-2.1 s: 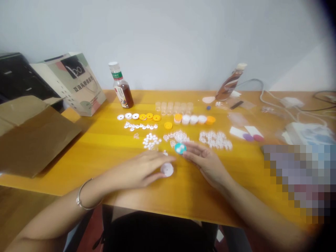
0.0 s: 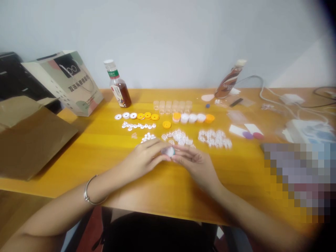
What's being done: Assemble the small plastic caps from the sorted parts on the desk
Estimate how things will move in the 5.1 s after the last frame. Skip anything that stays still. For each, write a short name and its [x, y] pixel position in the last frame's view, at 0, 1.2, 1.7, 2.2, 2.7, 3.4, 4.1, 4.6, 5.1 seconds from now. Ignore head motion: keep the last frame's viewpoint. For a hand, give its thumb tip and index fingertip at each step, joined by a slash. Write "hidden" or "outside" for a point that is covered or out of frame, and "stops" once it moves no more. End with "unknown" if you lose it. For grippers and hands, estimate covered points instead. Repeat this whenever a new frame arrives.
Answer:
teal plastic disc: [171, 153] hidden hidden hidden hidden hidden [169, 159] [171, 160] [168, 165]
white plastic cap body: [170, 151] [181, 142] [177, 146] [174, 149] [174, 151] [174, 148] [169, 155] [170, 156] [167, 160]
small translucent plastic insert: hidden hidden [163, 150] [171, 152] [173, 152] [173, 147] [167, 152] [167, 154] [166, 155]
clear plastic cover: hidden hidden hidden hidden hidden [151, 152] [162, 149] [165, 153] [166, 153]
left hand: [168, 157]/[172, 147] [164, 160]/[167, 155] [165, 154]/[170, 150] [169, 155]/[175, 150] [170, 157]/[175, 155] [154, 155]/[161, 145] [165, 157]/[170, 147] [167, 158]/[170, 150] [165, 156]/[175, 148]
right hand: [173, 156]/[172, 146] [186, 144]/[185, 136] [181, 150]/[180, 140] [178, 152]/[177, 144] [176, 154]/[175, 146] [178, 149]/[177, 143] [170, 164]/[169, 151] [169, 163]/[168, 153] [170, 161]/[165, 156]

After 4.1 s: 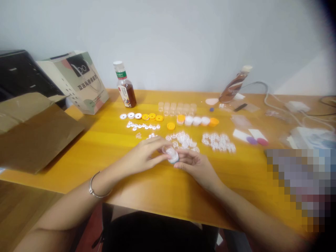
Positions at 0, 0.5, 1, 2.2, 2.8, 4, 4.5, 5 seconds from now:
teal plastic disc: [174, 160] [176, 161] [172, 166] [171, 166] [172, 166] [183, 155] [183, 158] hidden
white plastic cap body: [173, 156] [174, 157] [172, 160] [171, 160] [173, 159] [180, 152] [180, 153] [178, 151]
clear plastic cover: [167, 150] [170, 154] [171, 154] [168, 154] [169, 151] [173, 147] stops
left hand: [170, 158]/[175, 148] [171, 159]/[175, 151] [170, 157]/[180, 149] [168, 161]/[176, 150] [173, 163]/[176, 154] [178, 156]/[178, 151] [180, 158]/[180, 152] [179, 154]/[176, 150]
right hand: [174, 165]/[173, 152] [173, 164]/[172, 154] [174, 162]/[170, 157] [172, 163]/[168, 159] [172, 166]/[167, 159] [180, 158]/[185, 151] [182, 148]/[180, 153] [183, 152]/[183, 150]

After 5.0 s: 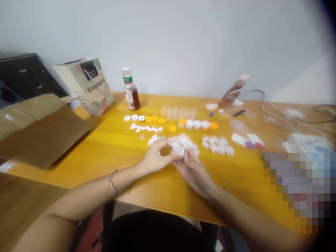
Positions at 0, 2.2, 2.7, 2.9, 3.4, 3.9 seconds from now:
white plastic cap body: [179, 152] [239, 123] stops
clear plastic cover: [177, 148] [243, 120] stops
left hand: [181, 154]/[178, 151] [176, 175]/[182, 168] [177, 178]/[181, 171] [167, 168]/[174, 163] [133, 126]/[133, 124] [153, 150]/[155, 153]
right hand: [185, 152]/[185, 150] [239, 144]/[234, 142] [248, 133]/[243, 134] [241, 129]/[235, 128] [185, 145]/[197, 156] [179, 152]/[189, 161]

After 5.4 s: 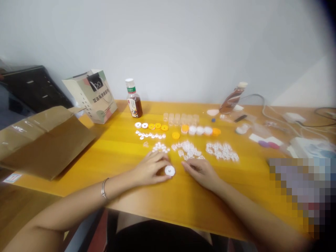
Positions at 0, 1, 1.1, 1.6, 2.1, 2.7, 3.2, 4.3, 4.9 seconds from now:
left hand: [170, 178]/[173, 168] [143, 146]/[145, 147] [143, 146]/[144, 147] [153, 152]/[153, 152] [171, 163]/[170, 166] [170, 168]/[172, 165] [170, 170]/[172, 169] [163, 175]/[171, 169] [163, 176]/[171, 169]
right hand: [183, 163]/[191, 173] [180, 165]/[187, 175] [178, 165]/[187, 175] [175, 163]/[177, 168] [173, 164]/[172, 166] [172, 165]/[173, 168] [174, 173]/[173, 165] [173, 172]/[170, 169] [174, 173]/[170, 172]

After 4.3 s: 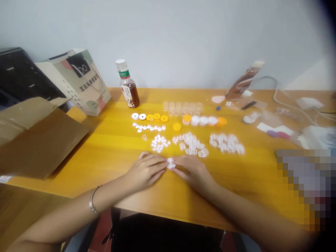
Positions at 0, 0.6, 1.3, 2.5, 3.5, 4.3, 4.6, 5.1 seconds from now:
left hand: [164, 171]/[172, 164] [164, 172]/[171, 164] [154, 150]/[157, 147] [169, 156]/[170, 158] [168, 160]/[172, 160] [155, 151]/[156, 152] [154, 153]/[154, 153] [168, 168]/[167, 168]

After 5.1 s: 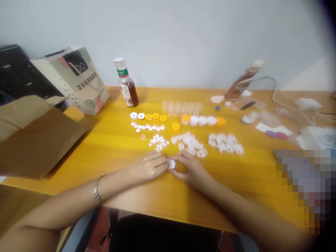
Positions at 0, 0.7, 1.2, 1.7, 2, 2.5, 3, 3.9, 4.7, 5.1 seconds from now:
white disc with centre hole: [171, 164] [171, 164] [170, 165] [170, 165] [171, 165] [173, 160] [174, 156] stops
left hand: [166, 168]/[165, 168] [166, 170]/[171, 167] [164, 165]/[167, 164] [168, 167]/[171, 165] [170, 165]/[171, 166] [172, 160]/[174, 159] [169, 157]/[172, 155] [173, 158]/[169, 157] stops
right hand: [172, 168]/[168, 162] [172, 169]/[168, 162] [171, 168]/[168, 162] [170, 171]/[169, 163] [170, 171]/[169, 164] [172, 167]/[171, 156] [174, 163]/[174, 153] [174, 162]/[175, 153] [174, 161]/[178, 155] [174, 162]/[177, 156]

